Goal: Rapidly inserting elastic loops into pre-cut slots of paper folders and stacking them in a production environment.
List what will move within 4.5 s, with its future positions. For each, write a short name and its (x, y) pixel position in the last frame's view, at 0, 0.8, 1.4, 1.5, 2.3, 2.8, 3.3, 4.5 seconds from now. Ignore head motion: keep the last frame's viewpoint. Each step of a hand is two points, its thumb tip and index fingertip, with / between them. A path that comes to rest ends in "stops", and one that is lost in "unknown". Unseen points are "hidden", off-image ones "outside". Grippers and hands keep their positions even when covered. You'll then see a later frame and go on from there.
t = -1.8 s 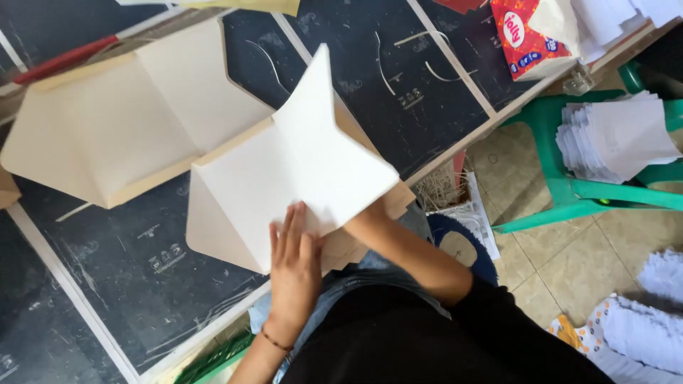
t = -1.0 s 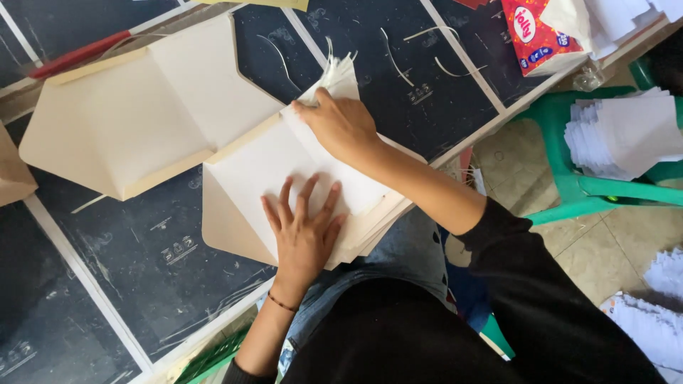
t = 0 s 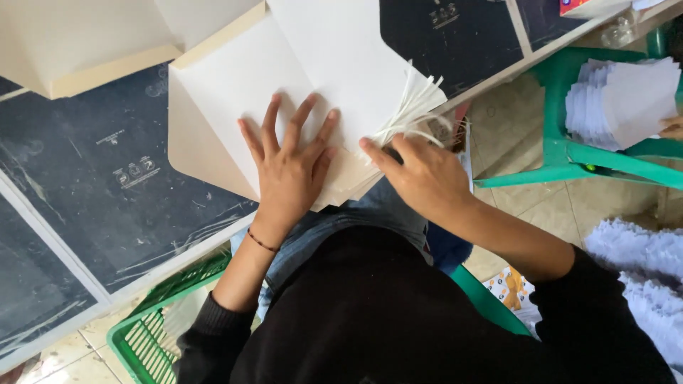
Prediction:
bunch of white strips: (408, 115) outside outside (366, 7) (339, 43) outside outside (412, 117)
cream paper envelope: (280, 96) (293, 85) (304, 103) (301, 111) (299, 114) hidden hidden hidden
cream paper envelope: (101, 30) (101, 30) (101, 30) (101, 30) outside (291, 58) (294, 90) (296, 89)
left hand: (332, 148)/(338, 113) (316, 171)/(271, 44) (344, 164)/(308, 67) (287, 142)/(280, 103) (144, 86)/(125, 71) (286, 144)/(280, 121) (330, 158)/(324, 127) (324, 155)/(331, 123)
right hand: (381, 157)/(365, 143) outside (337, 47)/(318, 12) (320, 75)/(300, 43) (309, 95)/(298, 66) (335, 90)/(307, 65) outside (382, 156)/(366, 138)

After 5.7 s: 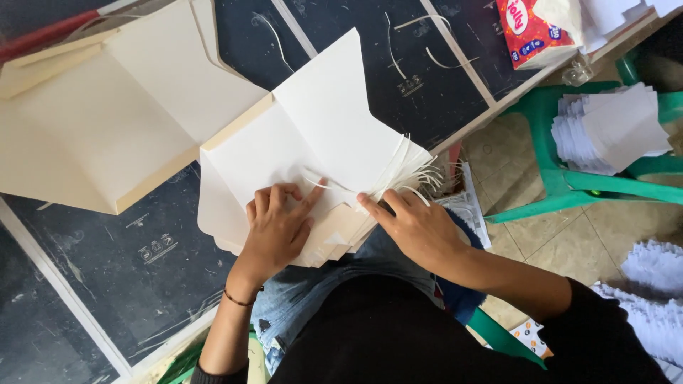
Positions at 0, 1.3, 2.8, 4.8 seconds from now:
bunch of white strips: (402, 173) (386, 70) (317, 116) hidden
cream paper envelope: (293, 165) (298, 161) (285, 187) hidden
cream paper envelope: (117, 117) (117, 117) (117, 117) (267, 182)
left hand: (307, 223)/(320, 189) (316, 223)/(269, 139) (282, 198)/(273, 186) (320, 211)/(311, 183)
right hand: (383, 212)/(363, 196) (398, 76)/(373, 65) (296, 165)/(284, 144) (320, 149)/(306, 144)

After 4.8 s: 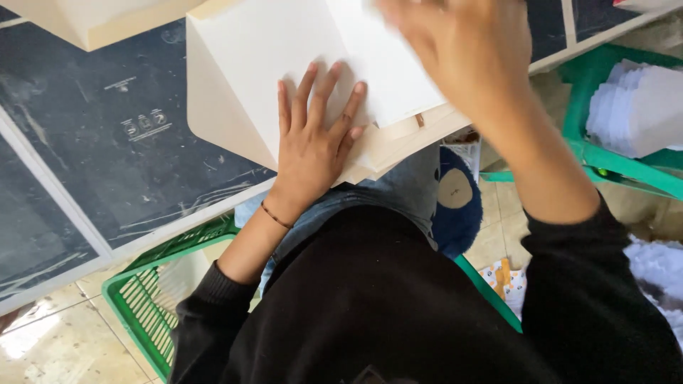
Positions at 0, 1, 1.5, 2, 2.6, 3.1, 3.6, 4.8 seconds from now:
cream paper envelope: (309, 69) (323, 55) (326, 82) (315, 84) hidden hidden hidden hidden
cream paper envelope: (107, 13) (107, 13) (107, 13) outside (331, 38) (331, 44) (321, 53) (331, 42)
left hand: (364, 123)/(363, 84) (351, 142)/(317, 15) (360, 110)/(343, 28) (203, 22)/outside (351, 139)/(346, 133) (356, 122)/(352, 102) (356, 119)/(361, 80) (348, 138)/(307, 6)
right hand: (394, 37)/(377, 25) outside (364, 33)/outside (345, 57)/(329, 24) (373, 23)/outside outside outside outside

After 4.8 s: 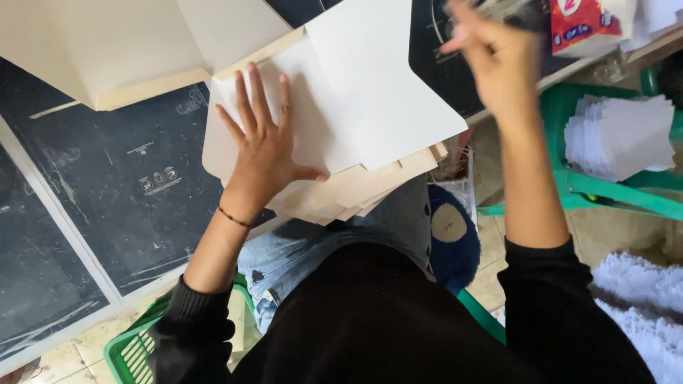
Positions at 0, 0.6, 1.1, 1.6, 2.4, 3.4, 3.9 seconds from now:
bunch of white strips: hidden (350, 59) (349, 61) (391, 38) hidden hidden (395, 33)
cream paper envelope: (309, 107) (307, 137) (303, 134) hidden hidden hidden hidden
cream paper envelope: (128, 37) (128, 37) (125, 31) (296, 120) (293, 119) (297, 114) (312, 123)
left hand: (333, 181)/(290, 82) (314, 147)/(305, 109) (172, 90)/(157, 83) (332, 178)/(326, 183) (338, 169)/(335, 135) (315, 181)/(330, 130) (360, 186)/(311, 89)
right hand: (462, 31)/(453, 20) (323, 112)/(312, 88) (324, 117)/(310, 94) (399, 48)/(390, 21) (337, 36)/(326, 25) (540, 30)/(541, 42) (386, 65)/(367, 65)

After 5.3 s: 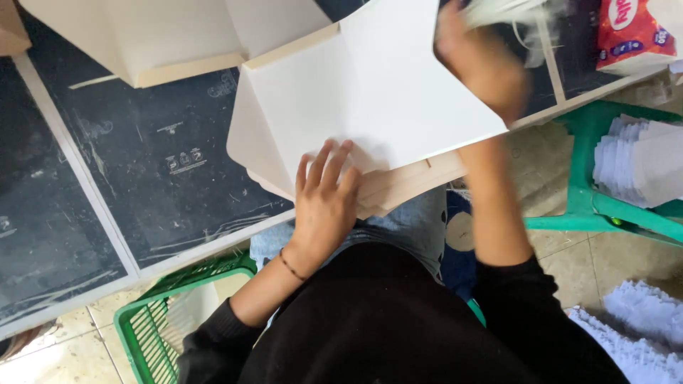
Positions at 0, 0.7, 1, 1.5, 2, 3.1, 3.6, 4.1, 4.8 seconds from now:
bunch of white strips: (504, 11) (456, 74) (438, 98) (438, 131) (442, 135) (446, 130) (534, 4) (400, 44) (382, 60)
cream paper envelope: (331, 107) (323, 108) (327, 105) (328, 109) (330, 111) (335, 103) (337, 104) (331, 129) (327, 130)
cream paper envelope: (176, 30) (176, 30) (176, 30) (176, 30) (176, 30) (176, 30) (176, 30) (176, 30) (160, 21)
left hand: (340, 178)/(351, 179) (362, 165)/(361, 129) (364, 161)/(361, 127) (363, 161)/(361, 128) (357, 165)/(364, 128) (344, 174)/(366, 132) (354, 176)/(329, 73) (369, 149)/(346, 82) (200, 61)/(189, 60)
right hand: (465, 35)/(458, 21) (388, 13)/(398, 18) (409, 142)/(398, 124) (426, 169)/(395, 156) (420, 176)/(401, 161) (411, 175)/(400, 157) (546, 9)/(528, 23) (367, 96)/(357, 65) (349, 115)/(340, 89)

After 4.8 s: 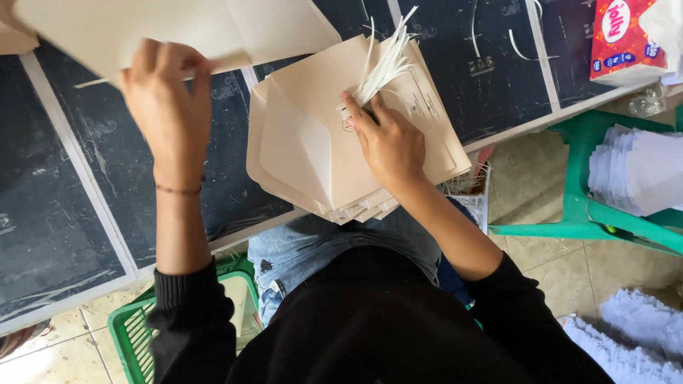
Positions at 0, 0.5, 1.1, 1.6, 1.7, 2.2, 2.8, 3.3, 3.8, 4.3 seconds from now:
bunch of white strips: (384, 66) (387, 37) (390, 5) (399, 12) (391, 5) (432, 51) (446, 119) (468, 22) (393, 50) (380, 61)
cream paper envelope: (176, 23) (331, 104) (329, 108) (326, 106) (329, 107) (327, 100) (337, 107) (335, 107) (341, 128) (331, 129)
left hand: (206, 64)/(196, 62) (353, 169)/(340, 177) (370, 159)/(361, 123) (369, 158)/(362, 124) (370, 159)/(363, 125) (370, 159)/(363, 125) (354, 170)/(367, 130) (345, 183)/(323, 67) (331, 154)/(331, 109) (213, 74)/(203, 50)
right hand: (351, 119)/(342, 93) (434, 82)/(427, 55) (362, 45)/(352, 22) (355, 46)/(352, 29) (351, 35)/(345, 25) (407, 96)/(404, 90) (414, 163)/(403, 145) (489, 16)/(463, 7) (357, 120)/(342, 93) (358, 119)/(341, 98)

